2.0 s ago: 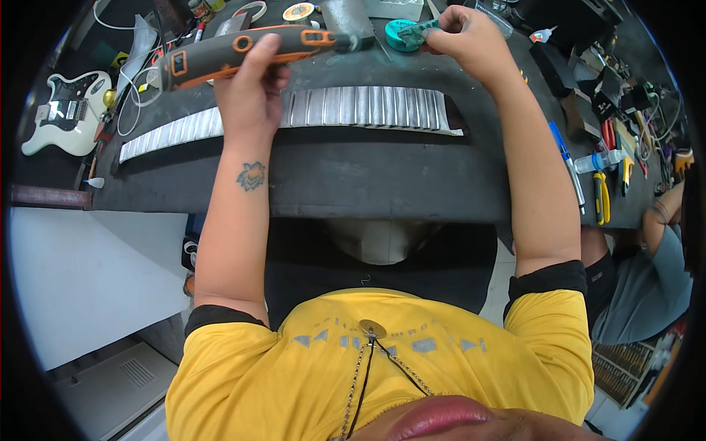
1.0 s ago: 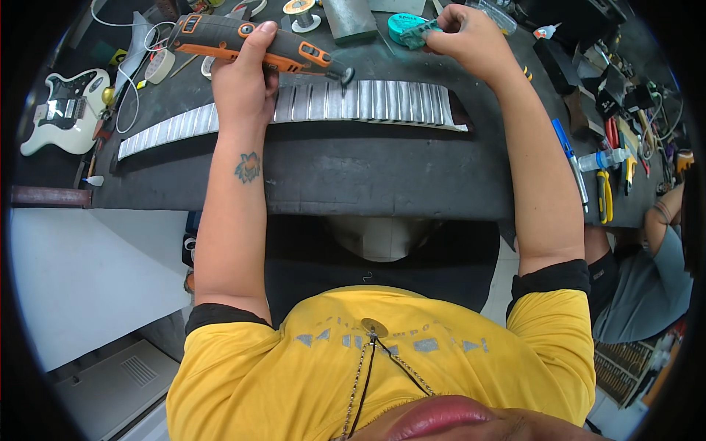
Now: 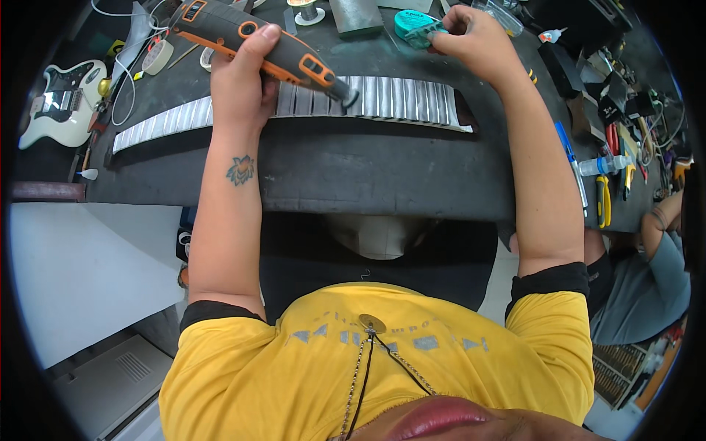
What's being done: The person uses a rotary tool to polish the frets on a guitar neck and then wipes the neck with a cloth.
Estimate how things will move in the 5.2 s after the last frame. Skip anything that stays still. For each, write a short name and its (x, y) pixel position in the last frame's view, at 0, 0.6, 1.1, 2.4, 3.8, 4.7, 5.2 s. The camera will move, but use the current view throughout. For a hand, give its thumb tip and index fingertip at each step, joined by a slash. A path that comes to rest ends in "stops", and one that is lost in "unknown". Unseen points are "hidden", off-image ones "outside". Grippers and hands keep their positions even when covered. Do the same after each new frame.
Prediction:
gray and orange rotary tool: (259, 47) (258, 47) (260, 36) (256, 32) (246, 55) (244, 60) (242, 46)
left hand: (269, 28)/(270, 37) (273, 31)/(275, 38) (277, 17)/(274, 26) (273, 13)/(267, 23) (251, 31)/(252, 37) (250, 44)/(256, 50) (253, 28)/(253, 33)

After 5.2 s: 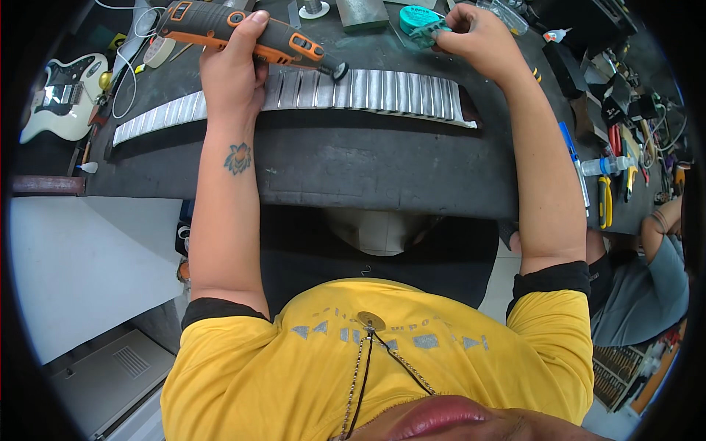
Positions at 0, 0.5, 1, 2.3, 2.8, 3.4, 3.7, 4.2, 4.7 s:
gray and orange rotary tool: (247, 36) (252, 45) (277, 52) (234, 38) (238, 49) (233, 53) (235, 54) (232, 42) (219, 44)
green polishing compound block: (428, 32) (397, 40) (395, 42) (419, 26) stops
left hand: (259, 19)/(258, 24) (287, 36)/(272, 21) (319, 59)/(294, 21) (239, 22)/(240, 30) (235, 28)/(241, 34) (233, 36)/(239, 42) (234, 41)/(240, 42) (240, 26)/(241, 31) (216, 27)/(219, 33)
right hand: (442, 41)/(453, 36) (408, 47)/(419, 40) (405, 47)/(415, 43) (427, 28)/(439, 28) stops

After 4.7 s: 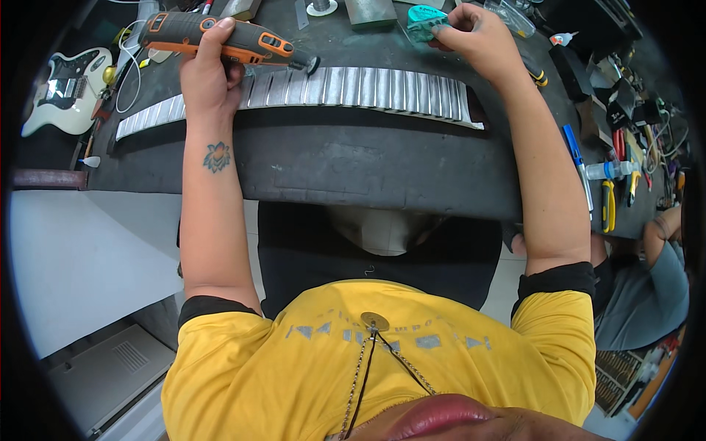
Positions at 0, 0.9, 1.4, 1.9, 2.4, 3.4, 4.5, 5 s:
gray and orange rotary tool: (226, 40) (223, 41) (226, 55) (225, 56) (222, 35) (265, 69) (210, 50) (207, 58)
green polishing compound block: (426, 28) (427, 32) (428, 34) (427, 33) (423, 30) (408, 34) (429, 31) (426, 31)
left hand: (223, 23)/(225, 29) (224, 27)/(229, 34) (220, 37)/(231, 43) (219, 39)/(232, 44) (230, 22)/(224, 24) (313, 74)/(276, 28) (210, 34)/(218, 39) (204, 46)/(215, 52)
right hand: (441, 35)/(451, 29) (440, 36)/(449, 30) (442, 38)/(451, 33) (442, 37)/(452, 33) (435, 35)/(444, 32) (420, 40)/(430, 36) (437, 31)/(445, 32) (437, 33)/(443, 32)

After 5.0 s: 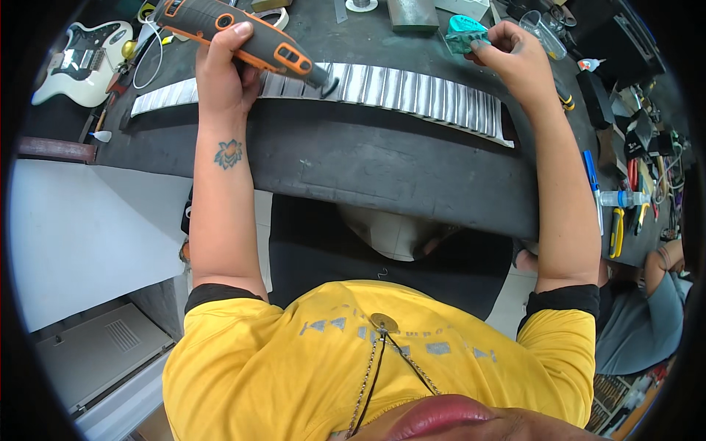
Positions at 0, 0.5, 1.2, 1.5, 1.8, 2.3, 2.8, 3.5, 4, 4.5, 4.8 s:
gray and orange rotary tool: (240, 37) (242, 40) (251, 21) (229, 27) (232, 29) (223, 35) (224, 41) (232, 45) (235, 37) (210, 37) (206, 37)
green polishing compound block: (464, 41) (468, 41) (469, 41) (469, 43) (468, 42) (459, 40) (464, 45) (467, 46) (469, 45) (470, 46) (478, 72)
left hand: (238, 24)/(249, 33) (242, 28)/(252, 32) (248, 5)/(257, 17) (227, 14)/(233, 19) (229, 16)/(241, 32) (214, 26)/(228, 39) (218, 30)/(231, 45) (219, 32)/(231, 50) (226, 20)/(235, 31) (202, 23)/(212, 27) (188, 31)/(212, 22)
right hand: (476, 44)/(481, 44) (477, 44)/(482, 44) (478, 44)/(484, 44) (478, 45)/(483, 45) (479, 45)/(484, 45) (475, 44)/(481, 45) (478, 46)/(485, 48) (480, 46)/(486, 47) (482, 46)/(490, 48) (483, 56)/(491, 53) (506, 109)/(516, 76)

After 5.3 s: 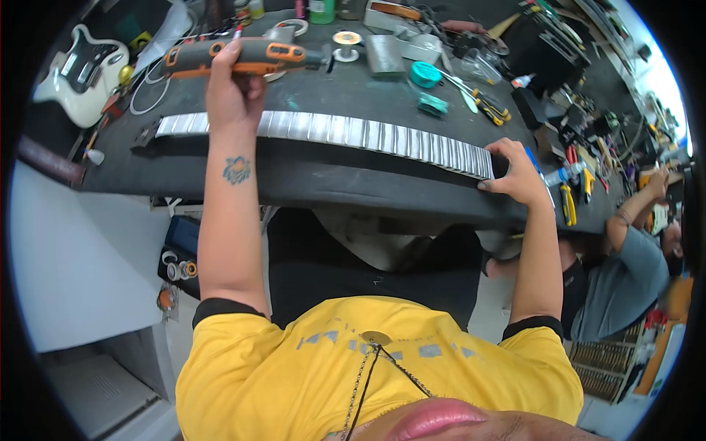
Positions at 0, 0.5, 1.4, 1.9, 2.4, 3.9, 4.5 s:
gray and orange rotary tool: (243, 57) (280, 68) (319, 92) (294, 70) (296, 75) (301, 83) (296, 69)
green polishing compound block: (432, 105) (428, 103) (411, 101) (501, 124) (509, 144) stops
left hand: (228, 45)/(245, 45) (274, 50)/(282, 55) (360, 104)/(339, 70) (317, 64)/(311, 65) (314, 64)/(308, 65) (316, 77)/(312, 77) (310, 58)/(304, 60)
right hand: (484, 183)/(485, 149) (433, 116)/(436, 97) (409, 112)/(426, 109) (495, 131)/(506, 133) (506, 151)/(511, 154) stops

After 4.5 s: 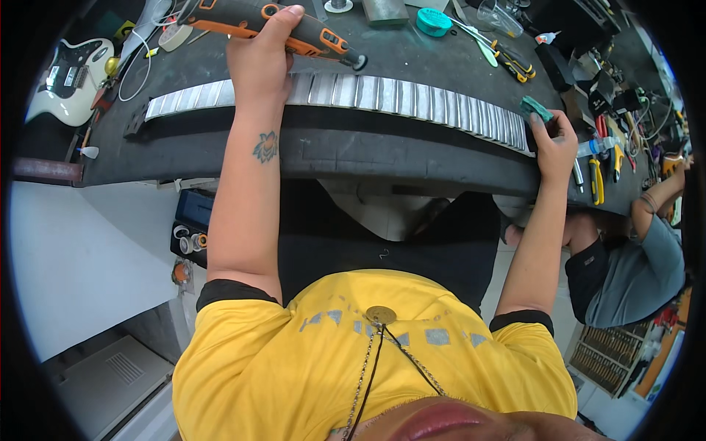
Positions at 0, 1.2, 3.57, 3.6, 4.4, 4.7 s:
gray and orange rotary tool: (274, 26) (256, 44) (273, 33) (272, 31) (253, 43) (246, 32)
left hand: (289, 11)/(282, 15) (260, 29)/(257, 29) (293, 18)/(288, 22) (292, 17)/(287, 21) (258, 27)/(259, 29) (261, 18)/(255, 21)

